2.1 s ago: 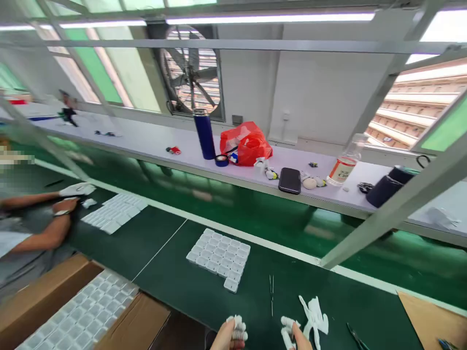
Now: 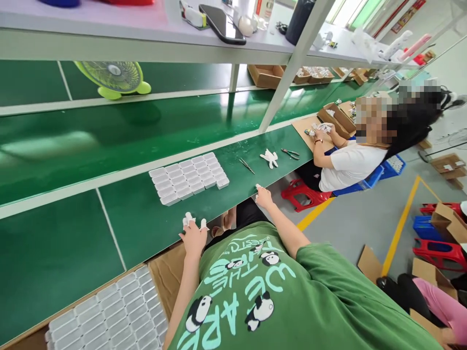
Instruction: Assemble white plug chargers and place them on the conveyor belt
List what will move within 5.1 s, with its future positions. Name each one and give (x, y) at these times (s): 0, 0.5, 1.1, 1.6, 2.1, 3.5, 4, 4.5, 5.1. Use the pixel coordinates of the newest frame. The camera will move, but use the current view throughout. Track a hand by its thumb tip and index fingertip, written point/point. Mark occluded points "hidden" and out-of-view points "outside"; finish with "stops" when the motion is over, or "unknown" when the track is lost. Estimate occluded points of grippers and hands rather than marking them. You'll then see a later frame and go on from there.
left hand: (201, 225)/(194, 222) (202, 222)/(195, 217) (199, 223)/(192, 218) (203, 220)/(195, 214) (205, 219)/(197, 213) (199, 217)/(195, 213) (194, 219)/(182, 216) (186, 221)/(176, 217) (164, 233)/(154, 228)

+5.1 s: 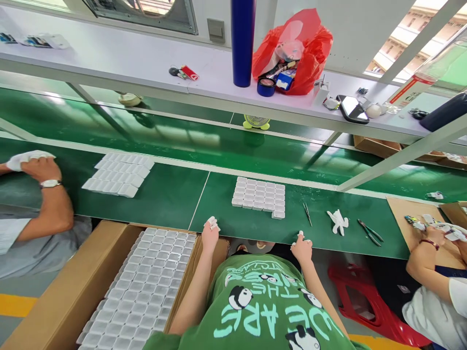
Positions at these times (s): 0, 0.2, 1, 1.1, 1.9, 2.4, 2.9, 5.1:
white cloth glove: (339, 222) (339, 222) (339, 222) (339, 222) (344, 225) (337, 224) (336, 224) (316, 195)
left hand: (217, 225)/(215, 217) (214, 224)/(212, 218) (257, 229)/(260, 224) (263, 229)/(266, 225) (335, 233)/(336, 225) (328, 230)/(328, 223) (312, 232)/(310, 221) (248, 243)/(247, 237)
right hand: (297, 244)/(303, 236) (296, 245)/(302, 236) (310, 278)/(314, 268) (310, 281)/(314, 270) (351, 262)/(352, 252) (341, 241)/(335, 230) (338, 244)/(334, 237) (316, 201)/(312, 200)

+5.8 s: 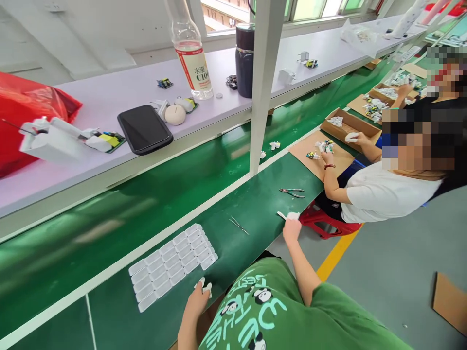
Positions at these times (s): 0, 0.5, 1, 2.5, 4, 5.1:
white cloth glove: (292, 216) (275, 201) hidden (290, 216) (268, 208) (268, 208)
white plastic charger casing: (209, 262) (209, 262) (209, 262) (209, 262) (209, 262) (215, 253)
circuit board with white plug cap: (274, 146) (274, 146) (274, 146) (274, 146) (223, 175) (223, 191)
left hand: (204, 291)/(205, 282) (189, 303)/(180, 312) (195, 308)/(190, 315) (191, 308)/(189, 315) unknown
right hand: (289, 224)/(286, 225) (280, 211)/(277, 208) unknown

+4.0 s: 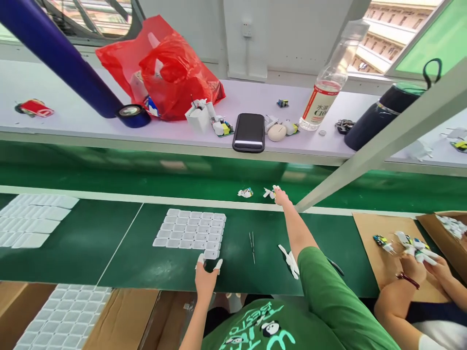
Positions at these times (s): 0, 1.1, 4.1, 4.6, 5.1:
white plastic charger casing: (211, 255) (219, 257) (174, 306) (175, 306) (194, 311)
circuit board with white plug cap: (270, 193) (264, 206) (251, 302) (249, 303) (232, 320)
right hand: (276, 200)/(274, 191) (271, 209)/(263, 204) outside/(195, 277) outside/(194, 279) (196, 334)/(199, 292)

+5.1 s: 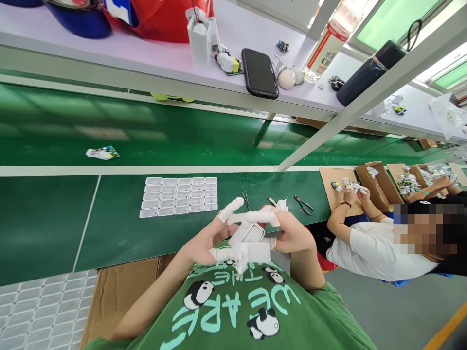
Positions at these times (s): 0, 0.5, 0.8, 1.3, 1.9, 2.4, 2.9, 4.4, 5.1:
white plastic charger casing: (246, 236) (245, 214) (253, 216) (252, 219) (249, 217) (250, 216) (251, 217) (273, 214) hidden
circuit board with white plug cap: hidden (248, 213) (255, 214) (255, 217) (251, 215) (252, 214) (249, 213) (279, 206) hidden
right hand: (255, 247)/(246, 223) (243, 223)/(241, 211) (243, 224)/(242, 212) (242, 224)/(241, 215) (242, 222)/(241, 214) (241, 220)/(241, 212) (239, 221)/(236, 216) (266, 216)/(266, 210) (257, 221)/(246, 214)

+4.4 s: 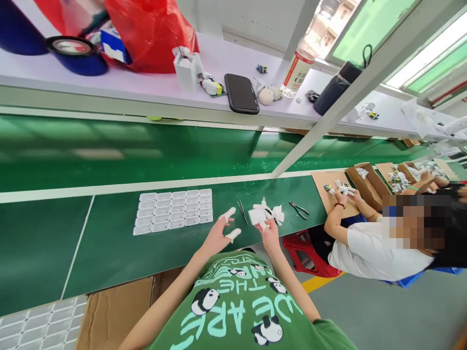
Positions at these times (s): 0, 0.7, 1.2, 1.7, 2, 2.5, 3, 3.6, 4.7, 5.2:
metal tweezers: (242, 211) (242, 211) (242, 211) (242, 211) (242, 211) (242, 211) (242, 211) (242, 207) (216, 225) (212, 233)
clear bottle with red and white label: (299, 66) (299, 66) (299, 66) (299, 66) (299, 66) (299, 66) (321, 34) (265, 234) (267, 209) (317, 64)
white plastic charger casing: (258, 217) hidden (235, 171) (227, 157) stops
circuit board with white plug cap: (262, 208) hidden (239, 166) (228, 150) stops
left hand: (236, 230)/(234, 212) (239, 243)/(234, 208) (194, 244)/(194, 229) unknown
right hand: (260, 222)/(260, 217) (246, 226)/(237, 220) (238, 186)/(239, 182) (234, 183)/(238, 177) (243, 226)/(244, 217) (291, 112)/(313, 98) (306, 45)/(338, 28) (260, 234)/(268, 221) (261, 213)/(273, 195) (302, 70)/(329, 59)

